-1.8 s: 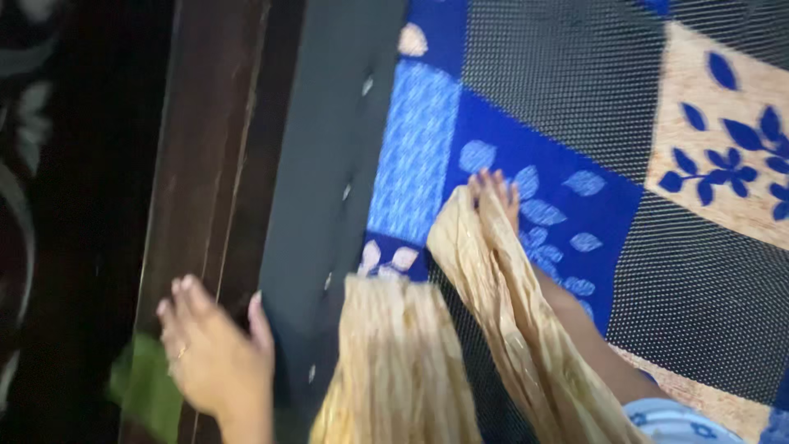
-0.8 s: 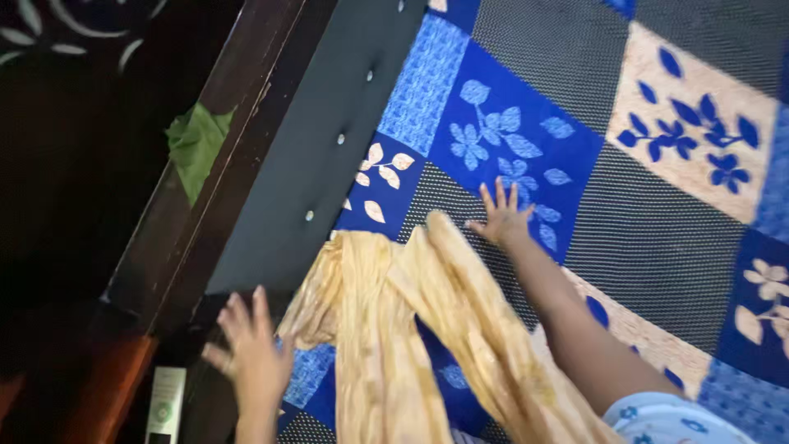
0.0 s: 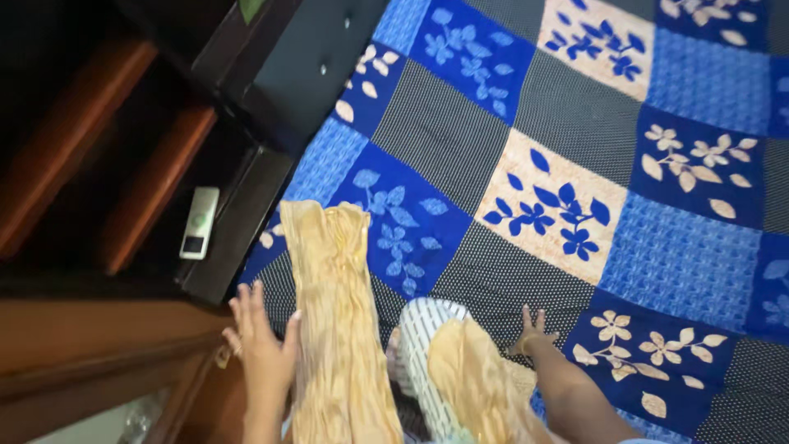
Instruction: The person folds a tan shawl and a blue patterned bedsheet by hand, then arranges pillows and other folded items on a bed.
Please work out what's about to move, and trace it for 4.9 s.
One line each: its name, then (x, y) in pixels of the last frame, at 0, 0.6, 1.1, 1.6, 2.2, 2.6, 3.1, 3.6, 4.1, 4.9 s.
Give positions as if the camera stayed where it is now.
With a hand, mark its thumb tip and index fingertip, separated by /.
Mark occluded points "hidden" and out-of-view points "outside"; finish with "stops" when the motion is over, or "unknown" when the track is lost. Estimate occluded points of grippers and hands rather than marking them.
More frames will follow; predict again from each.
blue patterned bedsheet: (555, 197) (555, 197) (555, 197) (555, 197) (587, 309) (599, 316) (591, 312) (600, 313) (605, 303) (596, 312)
left hand: (299, 315)/(256, 283) (460, 392)/(446, 363) outside outside outside/(495, 437) outside outside/(533, 443) outside outside outside/(497, 437)
right hand: (495, 347)/(518, 297) (503, 365)/(527, 310) (507, 355)/(527, 309) outside/(570, 427) (572, 437)/(571, 434) outside/(579, 440) outside/(580, 443) outside outside (528, 416)/(523, 410)

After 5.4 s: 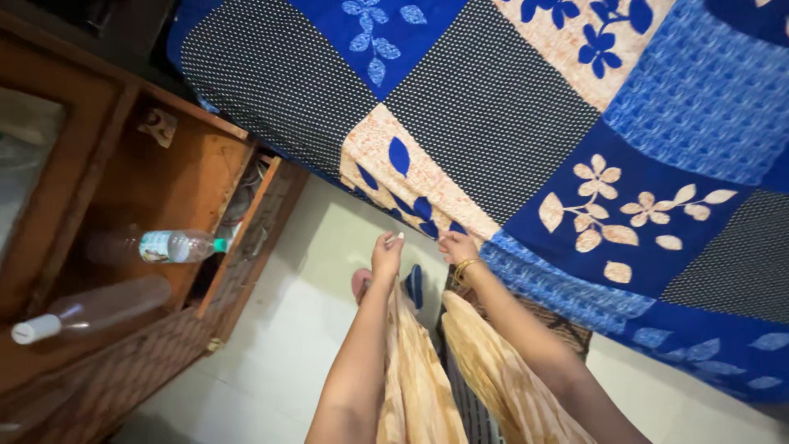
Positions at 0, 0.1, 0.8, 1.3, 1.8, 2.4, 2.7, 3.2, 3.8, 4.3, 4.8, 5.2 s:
blue patterned bedsheet: (542, 148) (534, 151) (496, 162) (490, 166) (499, 174) (498, 178) (515, 168) (536, 164) (540, 163) (536, 160) (547, 163) (565, 153)
left hand: (401, 236)/(392, 231) (392, 233)/(386, 231) (390, 224)/(390, 229) (415, 239)/(391, 241) (414, 249)/(410, 249) (413, 251)/(408, 252) (425, 231)/(414, 229) (428, 220)/(451, 212) (436, 213)/(458, 207) (434, 211)/(454, 202) (432, 215)/(459, 203) (427, 226)/(445, 209)
right hand: (438, 234)/(436, 231) (441, 234)/(436, 230) (463, 243)/(454, 242) (444, 267)/(443, 272) (470, 259)/(466, 273) (490, 231)/(477, 251) (495, 236)/(487, 252) (511, 232)/(505, 251) (483, 257)/(483, 256) (480, 261)/(482, 256) (480, 267)/(482, 258) (487, 279)/(479, 268)

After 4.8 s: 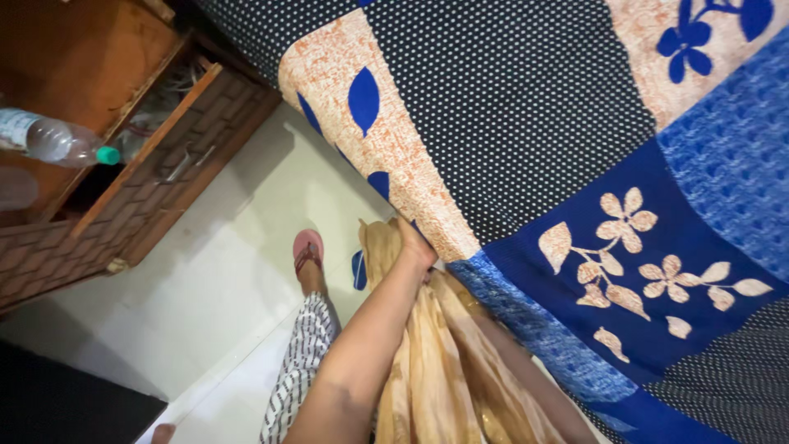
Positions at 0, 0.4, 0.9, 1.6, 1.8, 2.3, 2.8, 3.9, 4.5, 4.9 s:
blue patterned bedsheet: (561, 179) (589, 174) (701, 104) (577, 127) (577, 127) (577, 127) (768, 292) (769, 285) (696, 297) (674, 297)
left hand: (399, 200)/(437, 195) (388, 212)/(418, 198) (427, 206)/(425, 197) (455, 245)/(457, 241) (476, 248)/(470, 243) (658, 354)/(634, 317) outside outside (600, 438)/(599, 413) outside/(607, 411)
right hand: (438, 279)/(444, 268) (439, 303)/(434, 287) (544, 259)/(569, 222) (541, 360)/(588, 305) (540, 357)/(585, 304) (584, 368)/(588, 332) outside outside outside outside

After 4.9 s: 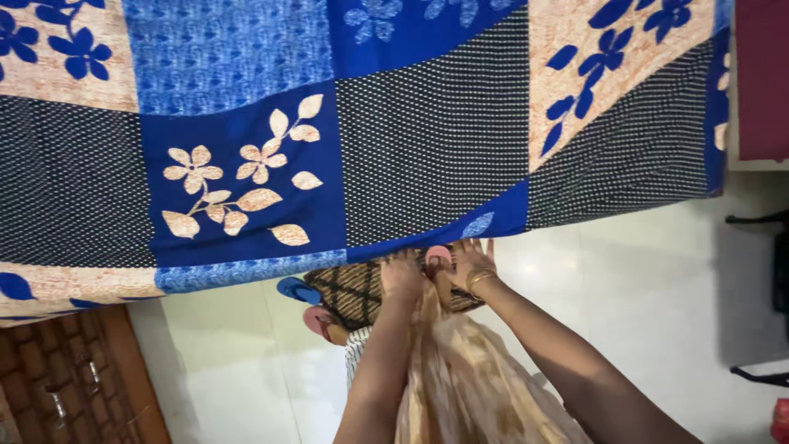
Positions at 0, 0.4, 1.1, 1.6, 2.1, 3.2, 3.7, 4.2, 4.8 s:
blue patterned bedsheet: (345, 136) (344, 136) (296, 169) (240, 181) (238, 158) (120, 179) (109, 184) (103, 169) outside
left hand: (426, 267)/(408, 238) (413, 267)/(412, 258) (283, 300)/(266, 269) (284, 297)/(266, 267) (272, 288)/(267, 275) (88, 332)/(78, 301) (99, 330)/(73, 291) (95, 317)/(75, 289) (77, 336)/(54, 312)
right hand: (444, 270)/(454, 232) (443, 268)/(459, 231) (330, 301)/(325, 270) (297, 304)/(314, 260) (310, 293)/(323, 275) (142, 315)/(131, 291) (128, 325)/(137, 279) (122, 309)/(151, 279) (276, 250)/(293, 225)

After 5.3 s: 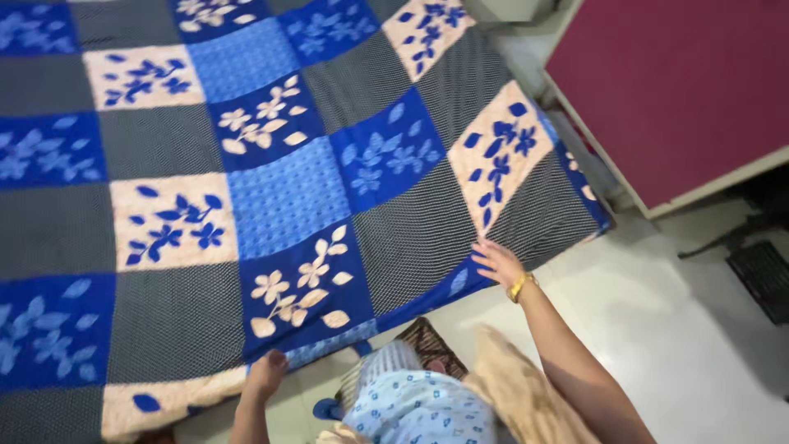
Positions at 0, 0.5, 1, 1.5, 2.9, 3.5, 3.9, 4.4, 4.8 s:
blue patterned bedsheet: (259, 191) (259, 191) (259, 191) (259, 191) (512, 13) (514, 57) (503, 70) (505, 67) (488, 76)
left hand: (291, 357)/(286, 355) (382, 236)/(378, 236) (500, 167)/(493, 167) (566, 181)/(556, 184) (577, 146)/(567, 153) (571, 152)/(562, 153) (562, 153)/(558, 155) (564, 156)/(561, 157) (571, 158)/(568, 158)
right hand: (484, 248)/(478, 240) (509, 250)/(507, 245) (585, 231)/(581, 226) (675, 152)/(663, 139) (557, 105)/(545, 108) (546, 130)/(538, 136) (536, 138)/(534, 140) (545, 132)/(545, 133) (553, 137)/(550, 143)

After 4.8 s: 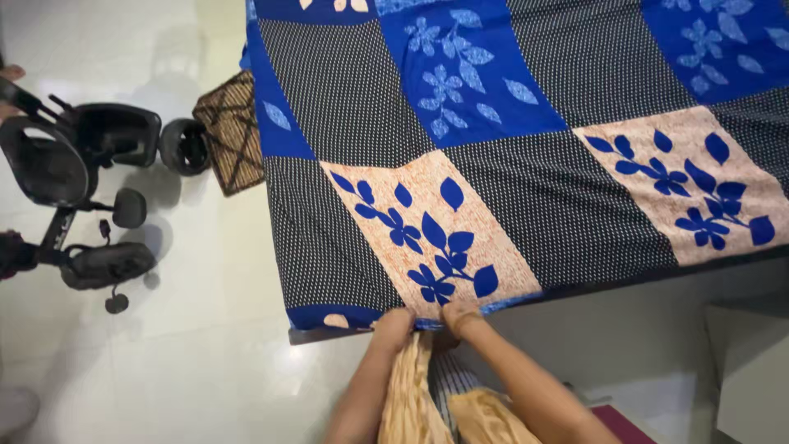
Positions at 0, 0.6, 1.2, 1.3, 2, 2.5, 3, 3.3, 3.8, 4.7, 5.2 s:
blue patterned bedsheet: (505, 154) (488, 171) (484, 173) (487, 159) (581, 103) (581, 103) (581, 103) (581, 103) (581, 103) (748, 107) (758, 108)
left hand: (409, 323)/(411, 321) (407, 332)/(401, 309) (402, 337)/(401, 315) (408, 333)/(403, 320) (447, 276)/(447, 259) (534, 277)/(533, 258) (581, 221)/(573, 204) (622, 191)/(614, 174) (681, 222)/(669, 208) (695, 230)/(694, 227) (699, 252)/(696, 249)
right hand: (453, 319)/(448, 316) (433, 336)/(441, 302) (424, 328)/(436, 301) (422, 330)/(436, 302) (495, 247)/(489, 235) (600, 343)/(598, 329) (675, 256)/(680, 223) outside (759, 221)/(751, 197) (761, 209)/(766, 206) (780, 221)/(774, 222)

